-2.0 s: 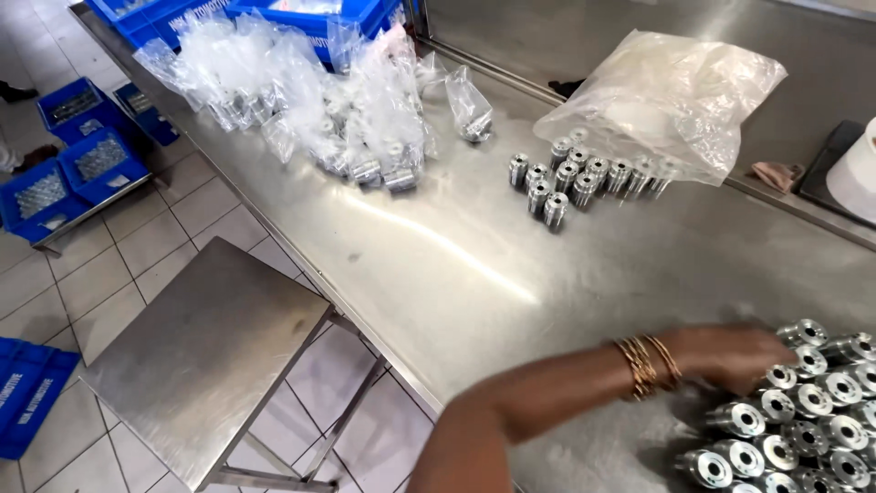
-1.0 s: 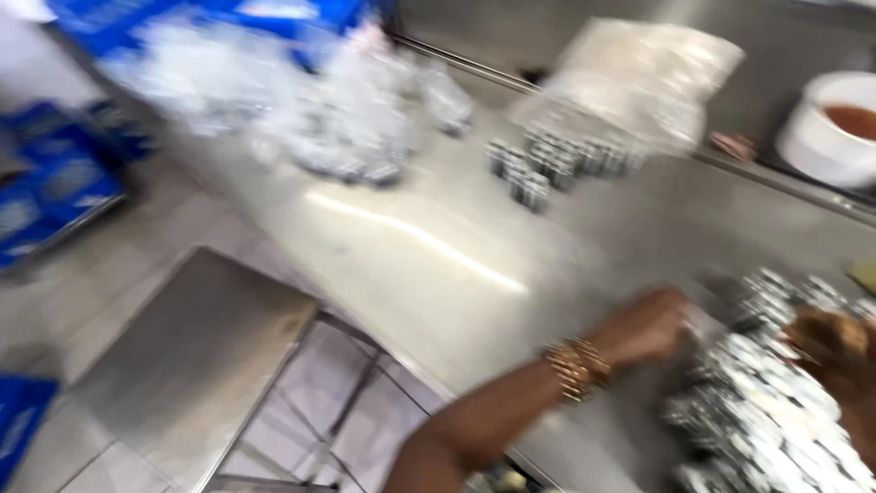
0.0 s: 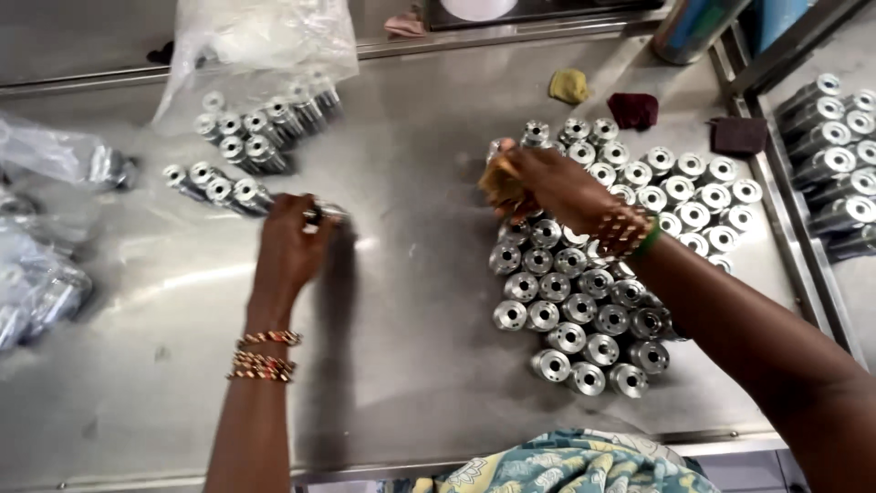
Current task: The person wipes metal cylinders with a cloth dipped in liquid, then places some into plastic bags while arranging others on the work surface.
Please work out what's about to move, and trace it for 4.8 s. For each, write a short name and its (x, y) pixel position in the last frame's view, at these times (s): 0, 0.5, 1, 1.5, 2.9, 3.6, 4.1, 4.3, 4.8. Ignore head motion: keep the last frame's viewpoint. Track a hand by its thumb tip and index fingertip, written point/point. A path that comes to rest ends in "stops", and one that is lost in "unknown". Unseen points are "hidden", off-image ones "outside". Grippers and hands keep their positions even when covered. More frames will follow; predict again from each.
stained yellow-brown wiping cloth: (504, 183) (581, 159) (540, 179) (446, 239) (453, 232) (497, 161) (590, 136) (582, 137) (476, 224)
shiny metal cylinder: (324, 215) (304, 159) stops
shiny metal cylinder: (512, 233) (500, 220) (467, 212) (446, 246) (464, 220) (339, 215) (292, 200) stops
shiny metal cylinder: hidden (512, 137) (512, 137) (512, 137) (512, 137) (507, 153) (505, 161) (507, 165) (465, 227)
left hand: (336, 219)/(320, 204) (478, 229)/(518, 208) (469, 221)/(457, 227) (422, 259)/(425, 246) (427, 233)/(438, 235) (338, 231)/(327, 209) (503, 213)/(520, 173) (478, 182)/(506, 160) (450, 219)/(456, 225)
right hand: (506, 143)/(492, 185) (613, 120)/(564, 155) (562, 154)/(528, 174) (434, 268)/(432, 212) (465, 232)/(460, 182) (502, 128)/(481, 175) (631, 96)/(573, 126) (614, 103)/(562, 134) (489, 225)/(486, 178)

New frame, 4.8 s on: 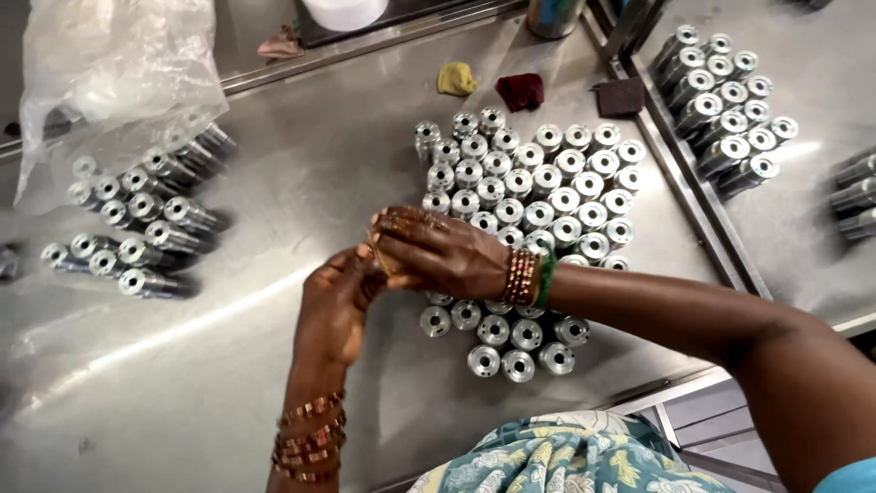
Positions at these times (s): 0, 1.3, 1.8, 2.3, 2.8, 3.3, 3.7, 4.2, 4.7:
stained yellow-brown wiping cloth: (387, 256) (490, 152) (386, 255) (398, 201) (477, 184) (389, 295) (432, 243) (480, 185) (436, 222)
shiny metal cylinder: (374, 263) (132, 295) stops
shiny metal cylinder: (437, 204) (418, 218) (347, 255) (295, 262) (176, 277) stops
shiny metal cylinder: (415, 273) (415, 273) (415, 273) (415, 273) (419, 282) (375, 299) (378, 266) (194, 261) (194, 261)
left hand: (368, 251)/(379, 253) (422, 242)/(420, 215) (370, 263)/(378, 248) (317, 276)/(304, 245) (428, 308)/(433, 273) (367, 295)/(385, 286) (381, 287)/(361, 248) (316, 286)/(281, 246) (441, 343)/(426, 324)
right hand: (401, 254)/(388, 208) (504, 112)/(469, 157) (380, 278)/(364, 228) (383, 182)/(395, 226) (497, 144)/(459, 181) (390, 328)/(373, 283) (376, 255)/(359, 255) (480, 148)/(465, 188) (438, 190)/(423, 227)

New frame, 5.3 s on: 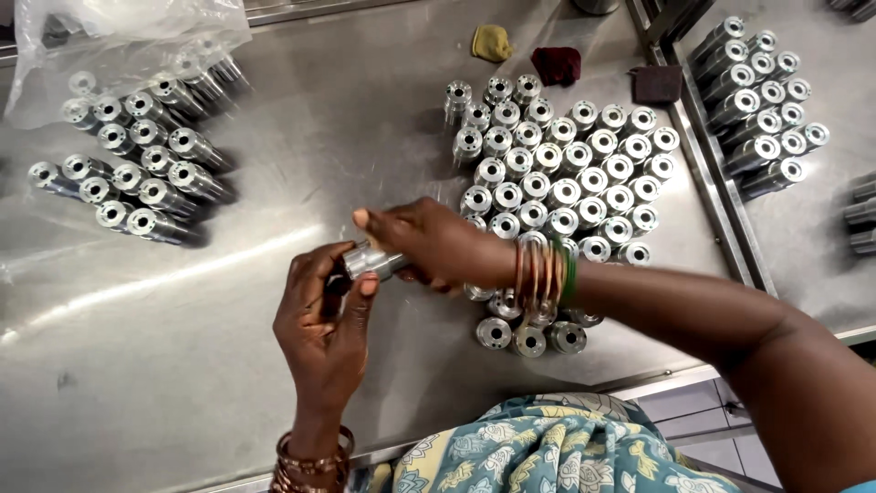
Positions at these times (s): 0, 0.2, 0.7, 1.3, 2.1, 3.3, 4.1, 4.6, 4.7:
stained yellow-brown wiping cloth: (401, 210) (385, 219) (519, 146) (485, 165) hidden (430, 276) (417, 190) (584, 117) (576, 118)
shiny metal cylinder: (371, 260) (379, 245) (230, 188) stops
shiny metal cylinder: (453, 262) (453, 262) (453, 262) (430, 254) (404, 261) (251, 213) stops
shiny metal cylinder: (465, 233) (465, 233) (465, 233) (465, 233) hidden (415, 276) (399, 209) (240, 136) (240, 136)
left hand: (358, 276)/(354, 243) (378, 270)/(354, 222) (316, 209)/(288, 175) (434, 270)/(426, 247) (384, 277)/(366, 233) (401, 282)/(403, 277) (395, 238)/(382, 180) (383, 191)/(366, 145) (455, 235)/(458, 188)
right hand: (362, 217)/(382, 218) (360, 192)/(377, 243) (528, 103)/(499, 155) (498, 143)/(465, 167) (367, 212)/(364, 250) (444, 248)/(439, 215) (397, 181)/(408, 240) (610, 70)/(562, 101) (610, 75)/(563, 101)

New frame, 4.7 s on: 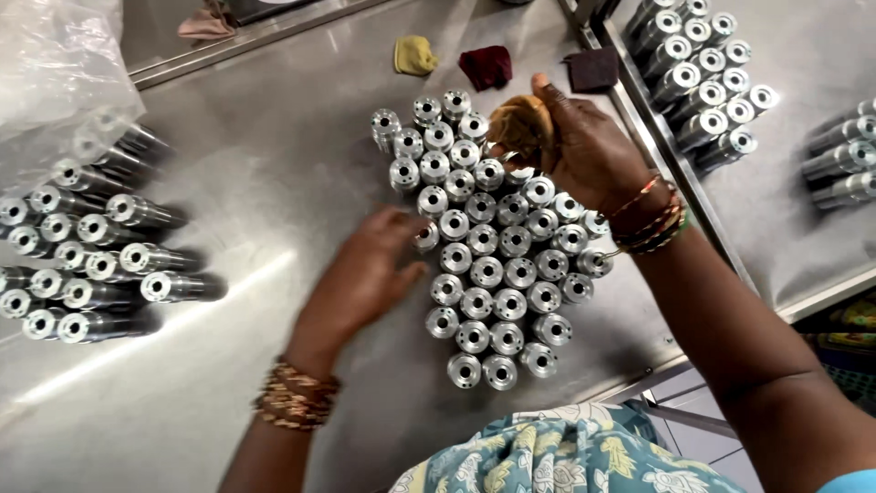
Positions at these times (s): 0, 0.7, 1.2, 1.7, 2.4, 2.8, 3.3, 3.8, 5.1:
stained yellow-brown wiping cloth: (521, 129) (379, 277) (381, 173) (536, 125) (458, 164) (419, 185) (486, 139) (403, 255) (463, 165)
shiny metal cylinder: (426, 236) (359, 290) (269, 259) (210, 237) stops
shiny metal cylinder: (433, 200) (433, 200) (433, 200) (441, 204) (356, 306) (298, 288) (156, 322) stops
shiny metal cylinder: (404, 174) (404, 174) (404, 174) (404, 174) (404, 174) (408, 178) (413, 181) (376, 258) (192, 305)
shiny metal cylinder: (408, 141) (408, 141) (408, 141) (408, 141) (408, 141) (408, 141) (408, 141) (408, 141) (403, 205)
left hand: (417, 265)/(413, 215) (364, 298)/(369, 277) (296, 262)/(272, 238) (430, 220)/(441, 185) (358, 322)/(334, 285) (293, 307)/(272, 276) (429, 198)/(406, 167) (370, 270)/(376, 252) (407, 215)/(391, 197)
right hand: (549, 82)/(506, 112) (370, 319)/(360, 264) (363, 142)/(384, 187) (558, 77)/(519, 124) (332, 243)/(354, 262) (396, 159)/(413, 205) (506, 96)/(467, 144) (389, 282)/(382, 226) (471, 133)/(451, 175)

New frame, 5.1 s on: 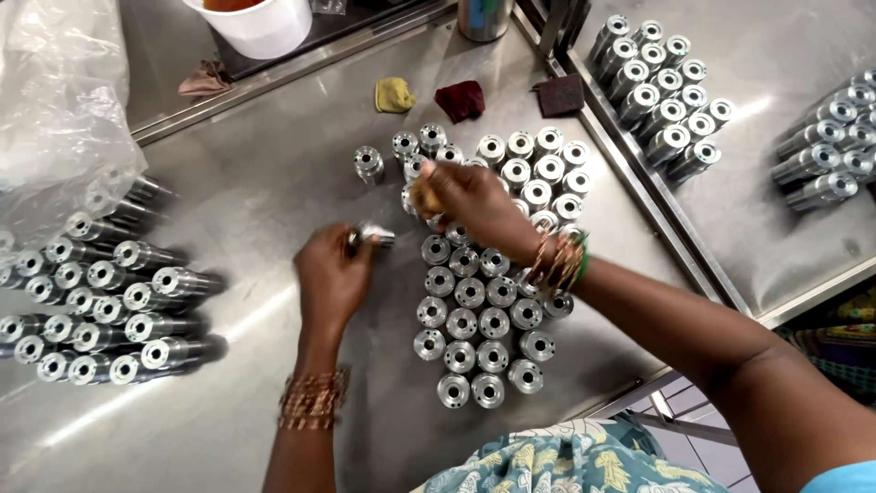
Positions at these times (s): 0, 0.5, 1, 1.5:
stained yellow-brown wiping cloth: (427, 196) (418, 185) (410, 174) (438, 172)
shiny metal cylinder: (371, 238) (334, 298) (222, 332) (191, 325)
left hand: (380, 246)/(364, 230) (332, 314)/(317, 283) (263, 320)/(237, 304) (376, 181)/(359, 163)
right hand: (430, 166)/(419, 205) (331, 255)/(349, 261) (397, 146)/(406, 193) (438, 142)/(423, 177)

